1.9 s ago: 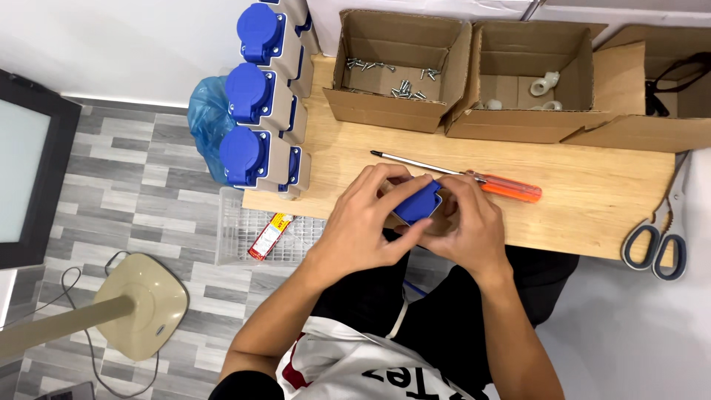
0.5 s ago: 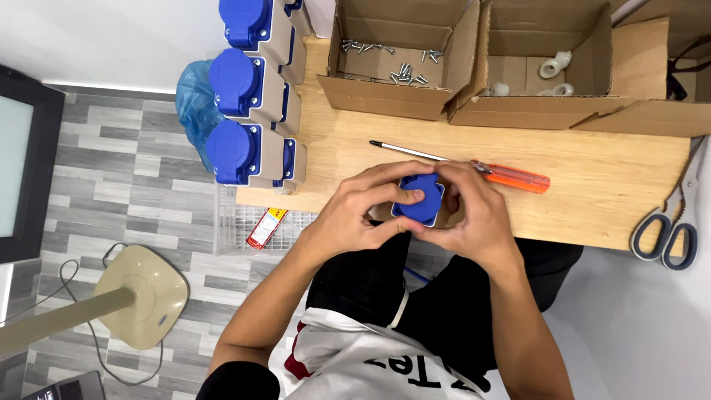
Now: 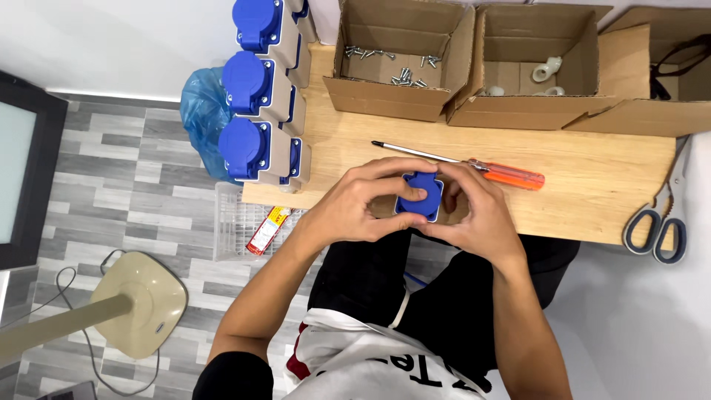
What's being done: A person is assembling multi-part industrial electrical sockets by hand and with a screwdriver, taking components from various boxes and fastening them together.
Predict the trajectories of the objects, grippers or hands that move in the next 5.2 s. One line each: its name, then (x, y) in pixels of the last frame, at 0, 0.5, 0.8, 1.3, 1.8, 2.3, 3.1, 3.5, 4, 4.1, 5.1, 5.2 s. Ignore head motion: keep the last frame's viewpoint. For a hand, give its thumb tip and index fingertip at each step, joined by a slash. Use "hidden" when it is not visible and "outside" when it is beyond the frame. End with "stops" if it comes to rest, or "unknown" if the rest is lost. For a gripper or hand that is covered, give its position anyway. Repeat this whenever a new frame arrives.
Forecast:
white industrial socket with blue lid: (419, 197) (420, 199) (420, 196) (419, 195) (407, 190) (411, 188) (405, 173) (405, 169) stops
left hand: (428, 220)/(426, 198) (428, 224)/(432, 187) (426, 221)/(432, 182) (422, 220)/(427, 184) (415, 214)/(418, 176) (421, 213)/(416, 164) (420, 205)/(418, 171) (420, 201)/(418, 168) (419, 200)/(418, 169) (418, 200)/(417, 169) (414, 195)/(415, 165) (414, 194)/(415, 164)
right hand: (415, 221)/(431, 168) (410, 223)/(427, 163) (412, 224)/(426, 160) (441, 112)/(436, 77) (385, 70)/(366, 75) (403, 82)/(399, 91) (436, 166)/(439, 159) (432, 168)/(432, 166) (438, 164)/(428, 168) (437, 164)/(427, 169) (457, 172)/(465, 163) (461, 176)/(467, 164)

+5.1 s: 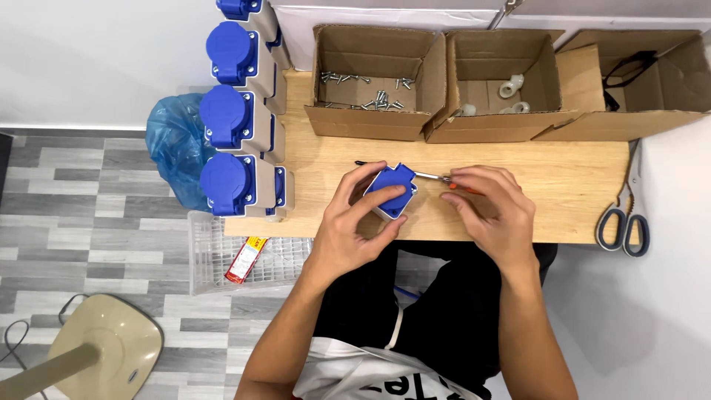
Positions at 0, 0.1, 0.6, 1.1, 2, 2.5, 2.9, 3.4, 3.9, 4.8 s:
white industrial socket with blue lid: (390, 191) (390, 191) (382, 193) (374, 200) stops
orange-handled screwdriver: (447, 180) (448, 180) (489, 193) (567, 232) (533, 235) (437, 196) (454, 213) (434, 175) (438, 162) (447, 164)
small silver screw: (413, 189) (414, 189) (403, 193) (396, 200) (395, 204) (388, 211) (395, 207) (398, 213) (387, 209) (386, 207)
left hand: (405, 217)/(404, 188) (405, 216)/(404, 188) (401, 212)/(391, 191) stops
right hand: (443, 191)/(450, 181) (447, 194)/(452, 183) (496, 205)/(519, 187) (627, 268)/(648, 240) (576, 259)/(665, 250) (431, 217)/(444, 208) (488, 228)/(519, 270) (448, 182)/(447, 101) (426, 154)/(459, 76) (415, 157)/(466, 87)

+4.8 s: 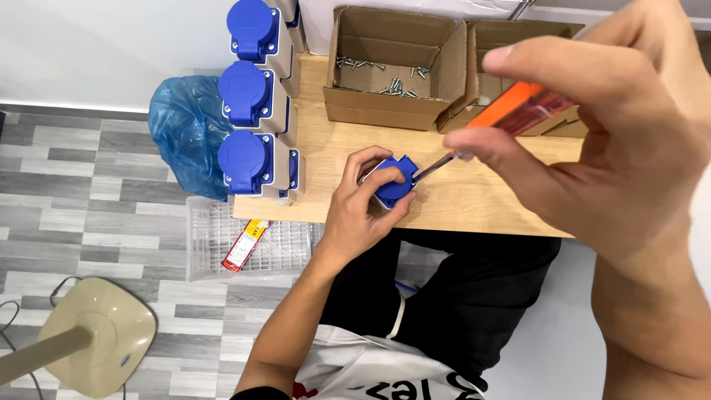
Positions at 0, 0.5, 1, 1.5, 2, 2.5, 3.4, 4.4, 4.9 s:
orange-handled screwdriver: (467, 148) (461, 150) (467, 140) (463, 149) (456, 145) (459, 159) (453, 155) (474, 147) (643, 181)
left hand: (411, 195)/(401, 179) (411, 195)/(402, 179) (411, 195)/(402, 179) (412, 195)/(402, 179) (412, 195)/(403, 179) (412, 197)/(403, 181) (413, 198)/(401, 182) (411, 201)/(401, 184) (404, 214)/(400, 186)
right hand: (446, 131)/(505, 60) (441, 141)/(507, 64) (454, 115)/(527, 39) (442, 128)/(518, 54) (439, 112)/(501, 51) (433, 151)/(518, 64) (456, 166)/(513, 57) (490, 132)/(555, 15) (618, 193)/(657, 150)

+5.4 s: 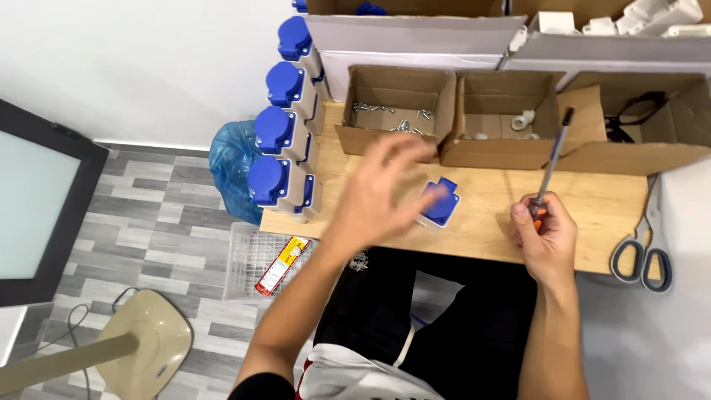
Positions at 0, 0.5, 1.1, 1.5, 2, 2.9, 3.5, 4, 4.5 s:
left hand: (442, 192)/(433, 148) (393, 115)/(386, 115) (390, 112)/(396, 113) (398, 99)/(417, 107) (413, 96)/(425, 95) (437, 217)/(446, 217) (441, 217)/(445, 215) (439, 216)/(444, 219) (442, 217)/(444, 221)
right hand: (518, 204)/(521, 211) (519, 204)/(524, 213) (520, 203)/(526, 214) (518, 202)/(524, 211) (518, 205)/(525, 212) (518, 204)/(519, 211) (517, 205)/(519, 211) (516, 205)/(518, 210) (513, 210)/(515, 198)

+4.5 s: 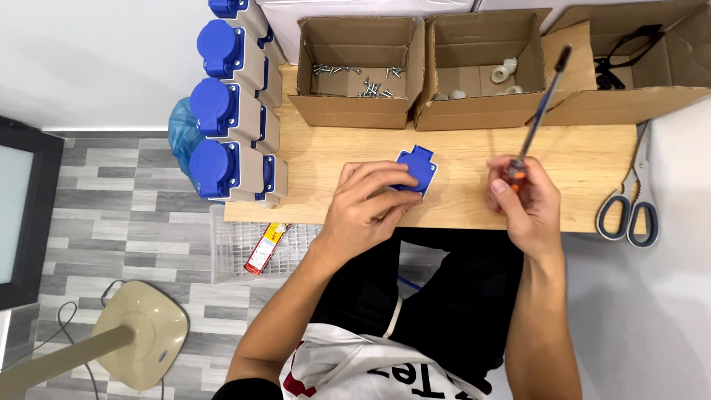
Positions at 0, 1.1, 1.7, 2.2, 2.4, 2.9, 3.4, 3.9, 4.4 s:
orange-handled screwdriver: (519, 163) (575, 221) (532, 210) (483, 166) (510, 155) (560, 124) (474, 169) (468, 150) (450, 163)
small silver screw: hidden (414, 196) (413, 195) (400, 199) (404, 198) (424, 192) (396, 201) (395, 200) (382, 202)
left hand: (417, 197)/(419, 201) (416, 202)/(414, 190) (418, 200)/(418, 189) stops
right hand: (495, 179)/(496, 165) (666, 238)/(658, 217) (603, 233)/(674, 168) (513, 159)/(568, 83) (592, 116)/(626, 37) (650, 67)/(676, 11) (497, 162)/(547, 93) (502, 124)/(537, 51) (505, 137)/(497, 54)

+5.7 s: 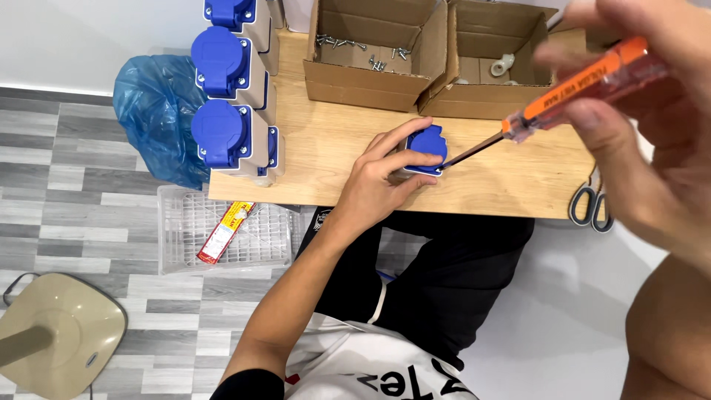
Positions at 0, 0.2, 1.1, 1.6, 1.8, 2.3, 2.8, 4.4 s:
right hand: (577, 101)/(607, 2) (527, 105)/(612, 42) (535, 86)/(607, 19) (520, 108)/(614, 29) (544, 117)/(599, 24) (548, 117)/(590, 34) (536, 104)/(597, 29) unknown

